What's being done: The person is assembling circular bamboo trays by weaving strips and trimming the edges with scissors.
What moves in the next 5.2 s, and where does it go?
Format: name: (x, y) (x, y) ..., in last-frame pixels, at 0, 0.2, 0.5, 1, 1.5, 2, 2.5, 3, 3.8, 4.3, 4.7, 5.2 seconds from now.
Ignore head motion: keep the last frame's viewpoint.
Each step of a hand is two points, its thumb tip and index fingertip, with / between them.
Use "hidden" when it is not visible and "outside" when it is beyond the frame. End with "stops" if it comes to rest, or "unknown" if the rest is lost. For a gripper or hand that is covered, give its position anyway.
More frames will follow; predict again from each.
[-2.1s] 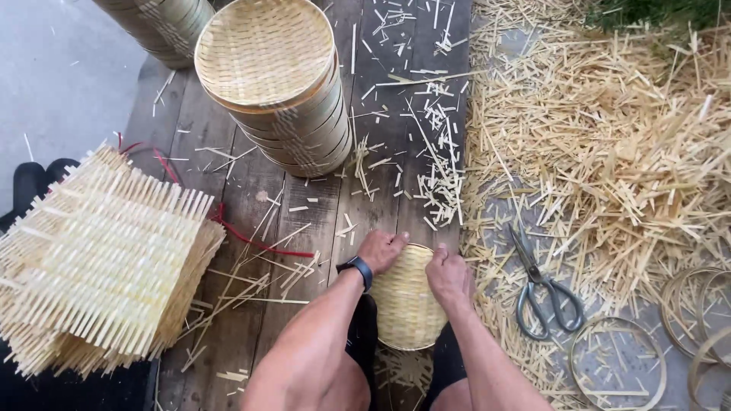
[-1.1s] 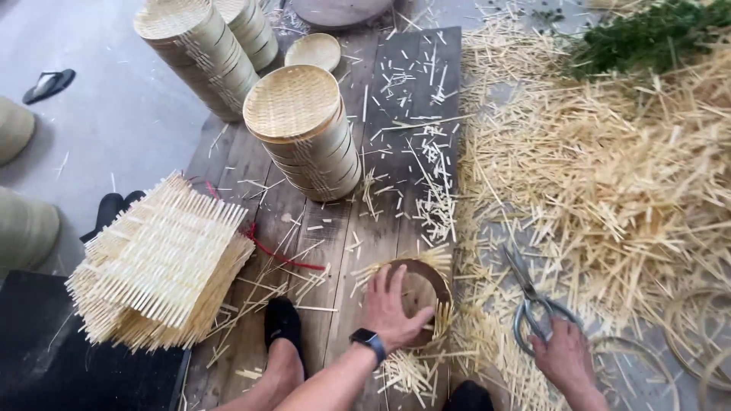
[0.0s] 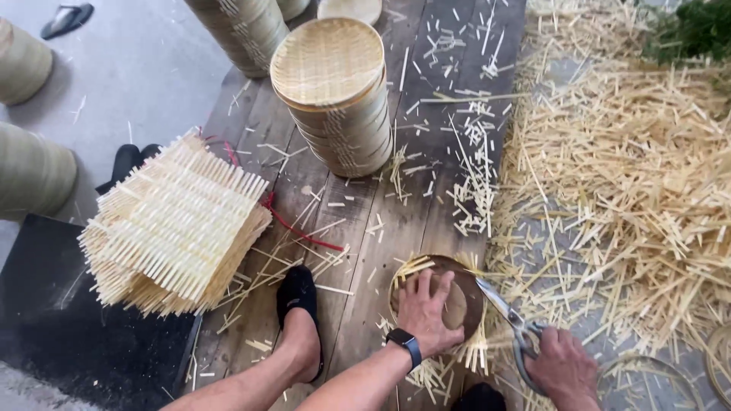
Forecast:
round woven bamboo tray: (437, 303) (439, 307) (435, 310) (443, 314) (438, 315) (435, 315) (436, 314) (433, 317) (427, 302) (434, 308) stops
large metal scissors: (516, 325) (508, 316) (518, 319) (507, 321) (517, 323) (507, 332) (517, 328) (513, 323) (518, 317) (515, 312) (510, 314) (560, 308)
left hand: (458, 337)/(449, 276) (453, 337)/(452, 277) (444, 342)/(459, 287) (457, 348)/(441, 278) (439, 347)/(449, 282) (442, 344)/(452, 284) (434, 351)/(465, 300) (455, 347)/(422, 277) (448, 339)/(436, 271) (450, 338)/(446, 276) (443, 344)/(459, 289) (440, 274)/(417, 238)
right hand: (518, 340)/(545, 342) (510, 328)/(537, 328) (517, 334)/(547, 327) (505, 336)/(537, 343) (510, 342)/(545, 334) (519, 356)/(535, 353) (525, 333)/(541, 333) (507, 334)/(534, 332) (517, 334)/(535, 331) (500, 327)/(527, 316) (502, 331)/(532, 317) (533, 340)/(564, 343)

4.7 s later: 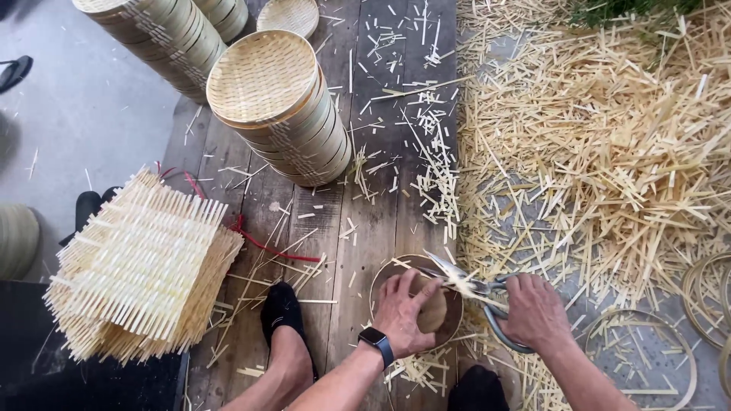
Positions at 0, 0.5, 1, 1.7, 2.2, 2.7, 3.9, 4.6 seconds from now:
round woven bamboo tray: (417, 303) (414, 302) (426, 309) (427, 307) (424, 296) (447, 286) (409, 311) (425, 268)
large metal scissors: (482, 291) (531, 276) (549, 283) stops
round dark wooden mold: (418, 303) (414, 304) (426, 308) (428, 306) (425, 295) (453, 305) (531, 313) (535, 318)
left hand: (432, 334)/(437, 276) (419, 266)/(392, 235) (446, 261)/(433, 257) (392, 288)/(384, 286) (405, 325)/(408, 325) (433, 300)/(426, 276) (385, 266)/(391, 272) (391, 314)/(409, 299)
right hand: (491, 310)/(517, 290) (522, 313)/(553, 310) (462, 299)/(463, 305) (466, 325)/(462, 327) (448, 329)/(450, 329) (430, 311)/(470, 295) (470, 335)/(479, 319) unknown

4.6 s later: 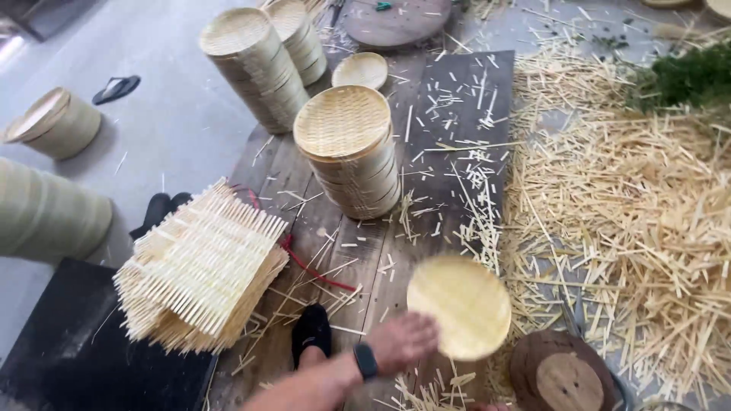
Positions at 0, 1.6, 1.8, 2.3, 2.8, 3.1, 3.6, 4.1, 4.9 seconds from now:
round dark wooden mold: (563, 378) (467, 321) (451, 328) (443, 317) (443, 317) hidden hidden hidden hidden
woven bamboo mat: (209, 260) (209, 260) (209, 260) (254, 234) (268, 197) (457, 320) (447, 336) (442, 324) (449, 327)
left hand: (418, 345)/(438, 334) (437, 298)/(434, 287) (426, 306)/(421, 290) (269, 285)/(255, 244) (284, 273)/(290, 217) (432, 367)/(444, 340) (406, 318)/(400, 314) (404, 315)/(393, 307) (490, 313)/(491, 329)

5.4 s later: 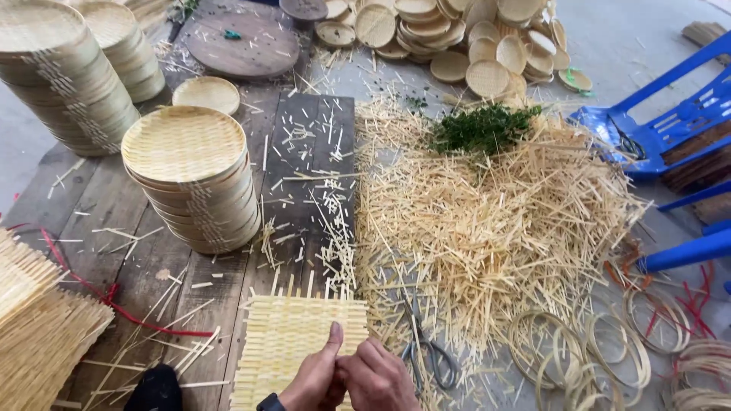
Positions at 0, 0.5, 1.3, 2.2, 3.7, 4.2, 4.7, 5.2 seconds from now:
woven bamboo mat: (299, 348) (299, 348) (299, 348) (299, 348) (303, 357) (304, 368) (308, 366) (301, 346)
thin bamboo hoop: hidden outside outside (306, 359) (307, 363) (304, 372) (308, 374) (301, 358)
left hand: (336, 327)/(329, 373) (300, 310)/(313, 328) (246, 313)/(236, 348) (257, 349)/(250, 348) (303, 316)/(307, 312) (299, 322)/(305, 319) (296, 322)/(304, 322) (294, 312)/(297, 314)
right hand: (346, 371)/(343, 361) (414, 320)/(397, 335) (373, 317)/(367, 342) (350, 356)/(356, 350) outside outside outside (315, 352)/(319, 347)

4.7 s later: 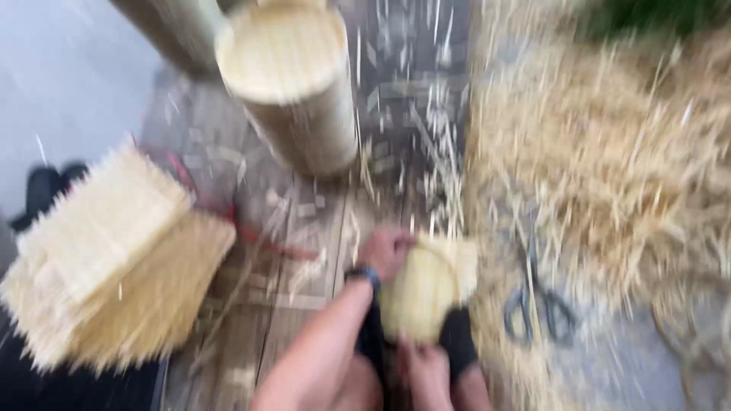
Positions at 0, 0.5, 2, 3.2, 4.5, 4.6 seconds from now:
large metal scissors: (535, 296) (535, 296) (535, 296) (509, 299) (482, 271) (477, 267)
woven bamboo mat: (423, 288) (416, 268) (416, 296) (443, 285) (434, 273) (435, 272)
thin bamboo hoop: (418, 291) (411, 275) (412, 290) hidden hidden hidden
left hand: (407, 242)/(414, 242) (404, 232)/(406, 234) (424, 257)/(412, 227) (450, 319)/(453, 258) (440, 302)/(418, 243) (439, 307)/(422, 249)
right hand: (402, 327)/(400, 344) (427, 273)/(431, 268) (563, 301)/(573, 294) (507, 322)/(529, 297) (481, 284)/(508, 269) (491, 281)/(505, 275)

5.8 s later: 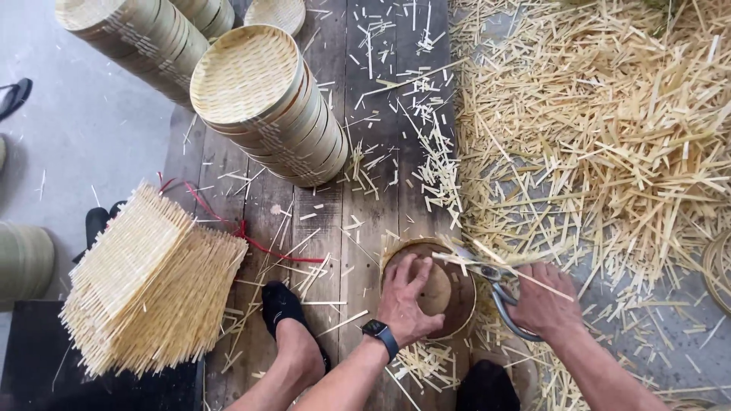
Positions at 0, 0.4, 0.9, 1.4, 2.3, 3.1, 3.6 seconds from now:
large metal scissors: (495, 277) (491, 279) (500, 283) (513, 281) (544, 270) stops
round dark wooden mold: (428, 289) (427, 289) (422, 290) (423, 294) (433, 308) (437, 309) (437, 292)
woven bamboo mat: (428, 288) (427, 289) (422, 290) (423, 294) (433, 305) (436, 309) (436, 292)
thin bamboo hoop: hidden hidden (422, 290) (423, 294) (433, 303) (436, 309) (436, 292)
left hand: (437, 318)/(426, 257) (423, 326)/(440, 269) (442, 317)/(427, 255) (428, 328)/(444, 272) (445, 260)/(436, 255) (397, 297)/(388, 294) (406, 313)/(413, 316)
right hand: (499, 293)/(525, 275) (505, 291)/(526, 283) (522, 293)/(533, 291) (521, 303)/(543, 299) (472, 296)/(475, 299) (477, 320)/(474, 321) (469, 324)/(468, 329)

